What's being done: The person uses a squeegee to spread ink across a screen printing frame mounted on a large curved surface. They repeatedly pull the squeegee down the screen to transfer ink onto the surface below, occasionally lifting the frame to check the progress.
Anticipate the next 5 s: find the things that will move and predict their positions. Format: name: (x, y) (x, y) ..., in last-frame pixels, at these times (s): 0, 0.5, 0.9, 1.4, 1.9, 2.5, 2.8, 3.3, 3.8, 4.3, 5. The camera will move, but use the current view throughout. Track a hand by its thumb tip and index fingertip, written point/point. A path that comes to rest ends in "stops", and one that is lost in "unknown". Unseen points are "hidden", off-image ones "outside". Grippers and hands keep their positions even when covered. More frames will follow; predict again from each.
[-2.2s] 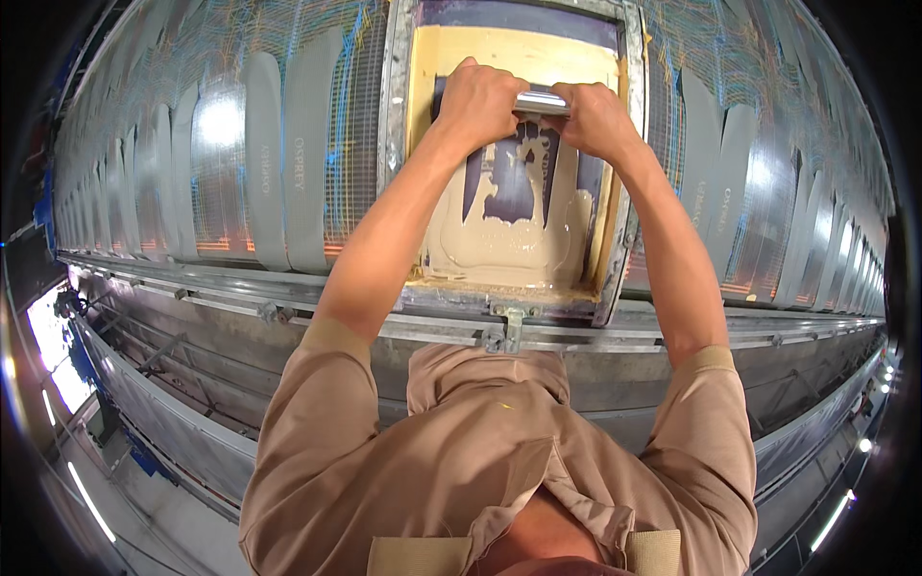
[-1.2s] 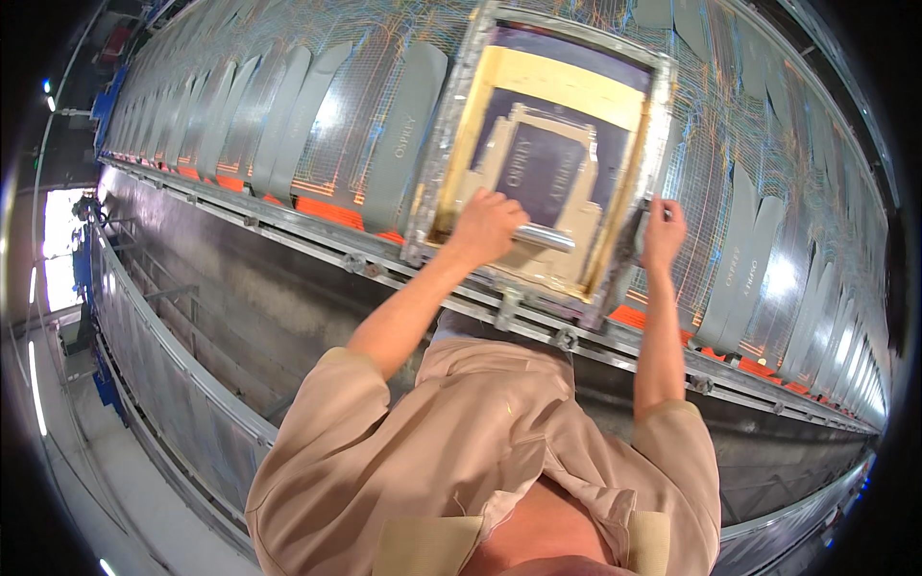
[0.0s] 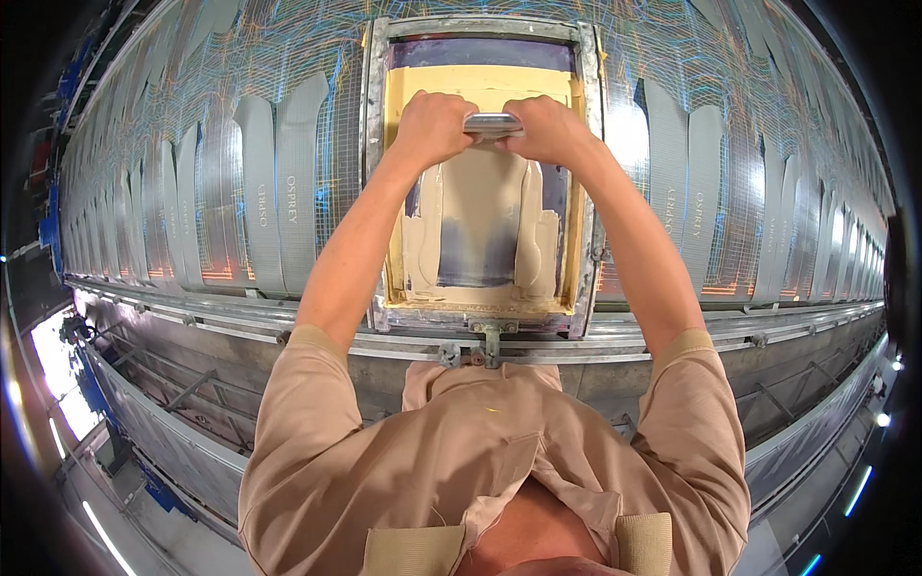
metal-handled squeegee: (490, 124) (497, 257) (491, 114) (494, 265) (496, 117) (494, 265) (494, 266) (298, 266) (293, 271) (289, 139) (294, 154)
metal screen printing frame: (483, 180) (483, 180) (483, 180) (483, 180) (483, 180) (483, 180) (490, 172) (310, 180) (308, 185) (273, 194) (273, 194)
left hand: (470, 133)/(469, 124) (470, 259)/(478, 246) (471, 128)/(469, 119) (469, 265)/(477, 257) (475, 128)/(475, 121) (469, 268)/(478, 257) (468, 269)/(476, 257) (286, 270)/(287, 263) (278, 270)/(280, 265) (280, 150)/(275, 143) (279, 165)/(277, 160)
right hand: (509, 136)/(516, 125) (520, 256)/(523, 249) (510, 127)/(515, 119) (519, 265)/(516, 258) (516, 130)/(517, 117) (550, 212)/(570, 179) (625, 167)/(626, 179) (410, 151)/(423, 160) (404, 160)/(420, 163) (298, 149)/(310, 134) (308, 160)/(312, 152)

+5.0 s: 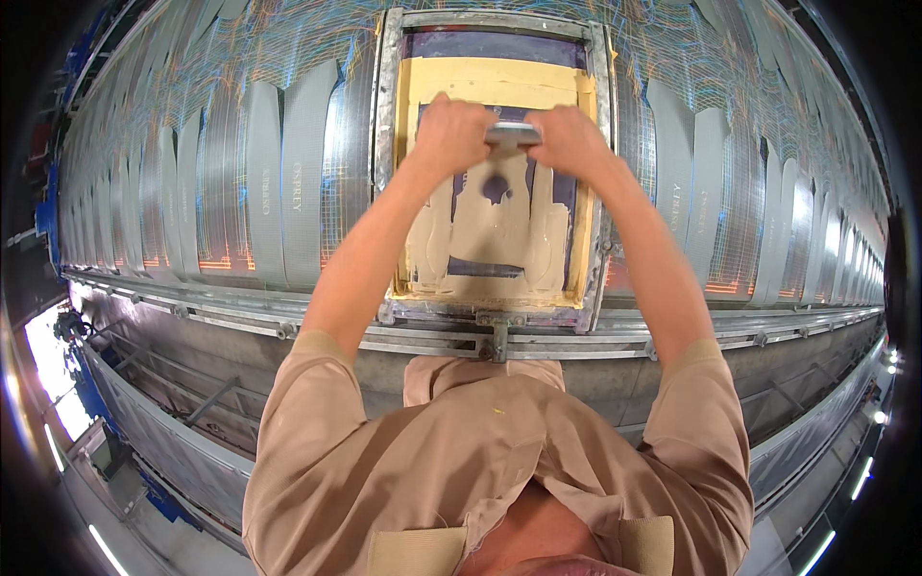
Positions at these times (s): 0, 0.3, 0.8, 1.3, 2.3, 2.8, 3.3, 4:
metal-handled squeegee: (510, 134) (511, 135) (509, 186) (516, 130) (417, 250) (301, 289) (293, 156) (301, 252)
metal screen printing frame: (494, 173) (494, 173) (494, 173) (494, 173) (410, 162) (311, 174) (295, 178) (295, 178)
left hand: (485, 142)/(483, 134) (490, 144)/(486, 138) (479, 189)/(486, 181) (492, 139)/(489, 132) (390, 254)/(397, 243) (285, 294)/(288, 284) (283, 166)/(280, 152) (285, 251)/(285, 246)
right hand: (530, 146)/(536, 138) (528, 147)/(533, 134) (530, 194)/(534, 184) (536, 146)/(537, 138) (549, 151)/(557, 164) (408, 145)/(424, 155) (307, 143)/(333, 125) (317, 258)/(312, 246)

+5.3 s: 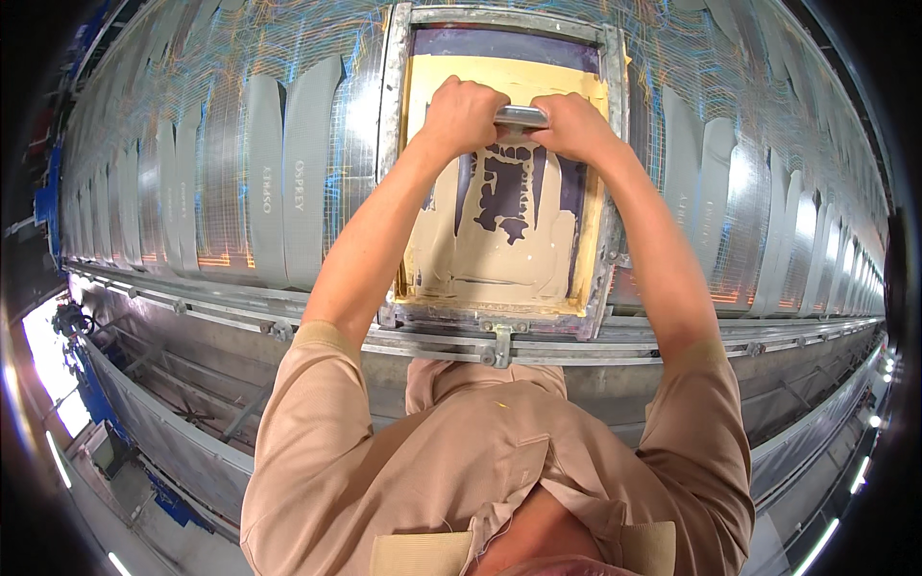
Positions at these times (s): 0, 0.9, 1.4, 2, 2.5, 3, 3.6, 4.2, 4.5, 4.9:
metal-handled squeegee: (519, 117) (507, 271) (340, 245) (318, 268) (330, 111) (331, 234) (335, 115) (332, 141) (337, 108) (331, 230)
metal screen printing frame: (503, 173) (504, 167) (355, 155) (343, 162) (327, 169) stops
left hand: (496, 128)/(493, 118) (476, 268)/(484, 260) (331, 256)/(329, 242) (299, 273)/(306, 261) (320, 127)/(315, 108) (313, 238)/(311, 224) (319, 133)/(314, 121) (315, 156)/(310, 141) (322, 124)/(318, 111) (311, 234)/(309, 225)
right hand: (537, 136)/(539, 123) (633, 178)/(639, 183) (483, 151)/(493, 155) (458, 149)/(474, 151) (339, 125)/(349, 108) (350, 238)/(347, 223) (350, 132)/(356, 116) (350, 157)/(353, 140) (352, 123)/(358, 109) (346, 241)/(343, 214)

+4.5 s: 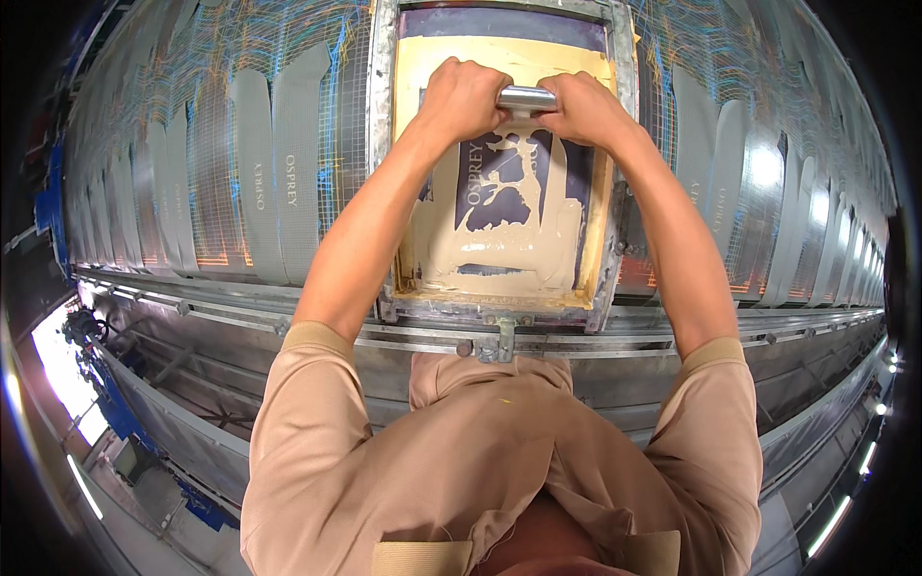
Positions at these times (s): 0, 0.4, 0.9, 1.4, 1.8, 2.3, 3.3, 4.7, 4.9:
metal-handled squeegee: (524, 99) (516, 235) (507, 256) (295, 242) (296, 284) (271, 149) (286, 115) (289, 132) (295, 226)
metal screen printing frame: (503, 163) (503, 163) (501, 158) (309, 152) (308, 163) (274, 172) stops
left hand: (502, 113)/(497, 98) (486, 238)/(492, 228) (474, 264)/(489, 244) (287, 251)/(287, 240) (281, 289)/(282, 276) (266, 158)/(265, 145) (274, 136)/(274, 122) (278, 151)/(275, 143) (279, 226)/(277, 216)
right hand: (545, 120)/(547, 105) (533, 247)/(531, 218) (643, 160)/(643, 172) (415, 141)/(428, 145) (397, 139)/(413, 145) (267, 160)/(288, 129) (301, 131)/(307, 116) (303, 151)/(304, 134) (311, 231)/(304, 210)

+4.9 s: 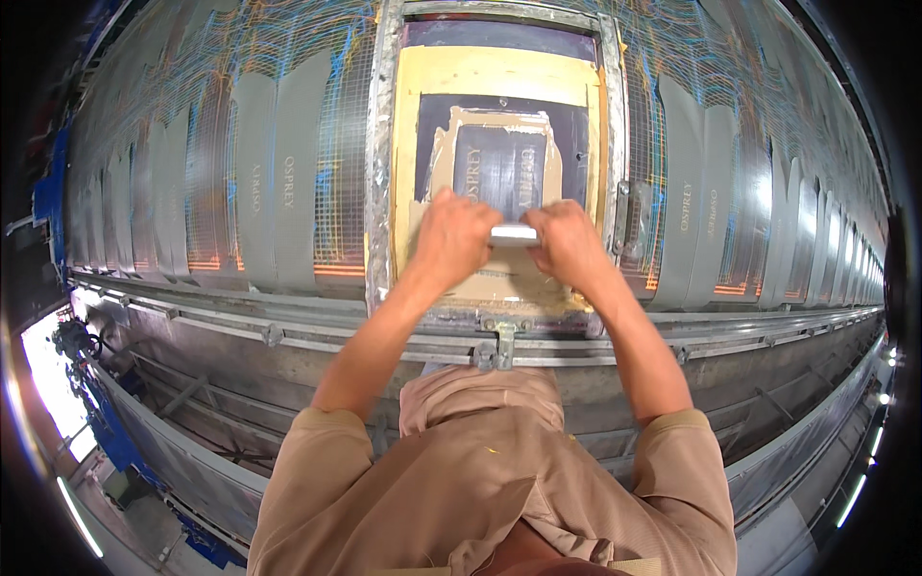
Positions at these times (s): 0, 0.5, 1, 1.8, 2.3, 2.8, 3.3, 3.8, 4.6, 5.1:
metal-handled squeegee: (511, 235) (505, 264) (320, 252) (318, 175) (328, 162) (325, 131) (328, 231) (329, 119) (318, 242) (316, 240)
metal screen printing frame: (498, 167) (493, 174) (339, 167) (325, 174) (325, 174) (325, 174) (325, 174) (325, 174) (325, 174) (341, 168)
left hand: (482, 232)/(491, 220) (472, 272)/(487, 254) (315, 259)/(320, 248) (296, 190)/(302, 171) (309, 175)/(311, 168) (307, 146)/(307, 137) (306, 237)/(309, 222) (310, 135)/(311, 128) (302, 254)/(306, 239) (300, 251)/(306, 232)
right hand: (529, 242)/(527, 218) (630, 167)/(634, 179) (460, 149)/(469, 155) (356, 147)/(376, 132) (347, 176)/(350, 162) (342, 147)/(350, 131) (351, 237)/(343, 218) (343, 136)/(351, 120) (352, 195)/(369, 175) (446, 147)/(459, 157)

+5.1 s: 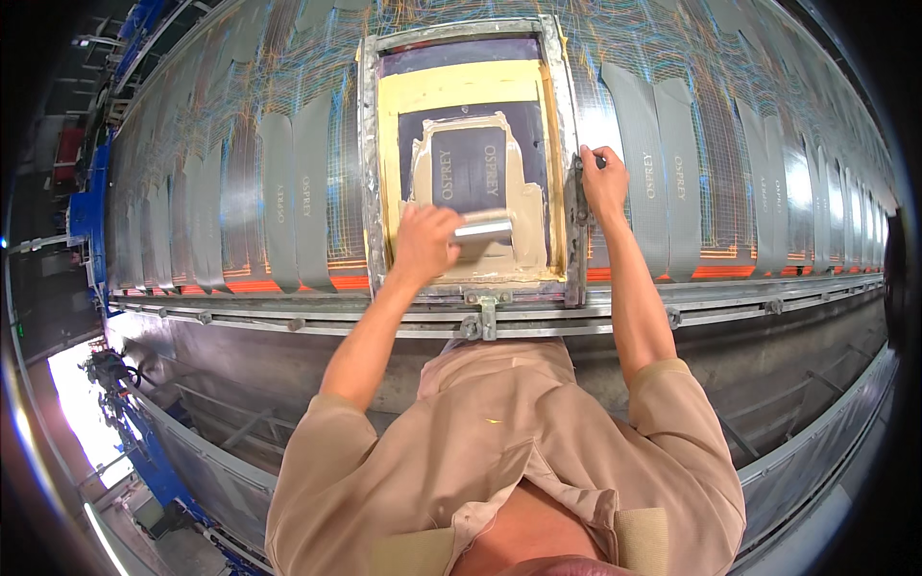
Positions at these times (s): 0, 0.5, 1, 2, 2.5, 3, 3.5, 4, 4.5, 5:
metal-handled squeegee: (471, 229) (467, 181) (461, 257) (415, 280) (412, 285) (400, 287) (398, 284) (415, 276) (477, 248) (384, 188)
metal screen printing frame: (470, 170) (467, 161) (463, 163) (500, 129) (502, 126) (498, 118) (494, 119) (507, 164) (477, 188) (477, 188)
left hand: (451, 241)/(462, 220) (446, 197)/(460, 179) (444, 269)/(451, 250) (408, 276)/(419, 260) (406, 278)/(414, 265) (399, 280)/(404, 265) (399, 279)/(406, 263) (398, 273)/(424, 250) (463, 242)/(489, 240) (399, 218)/(382, 217)
right hand: (584, 146)/(590, 156) (587, 145)/(591, 157) (575, 144)/(577, 147) (558, 161)/(563, 167) (563, 165)/(567, 163) (559, 164)/(562, 159) (558, 162)/(559, 156) (558, 153)/(558, 151) (622, 135)/(621, 122) unknown

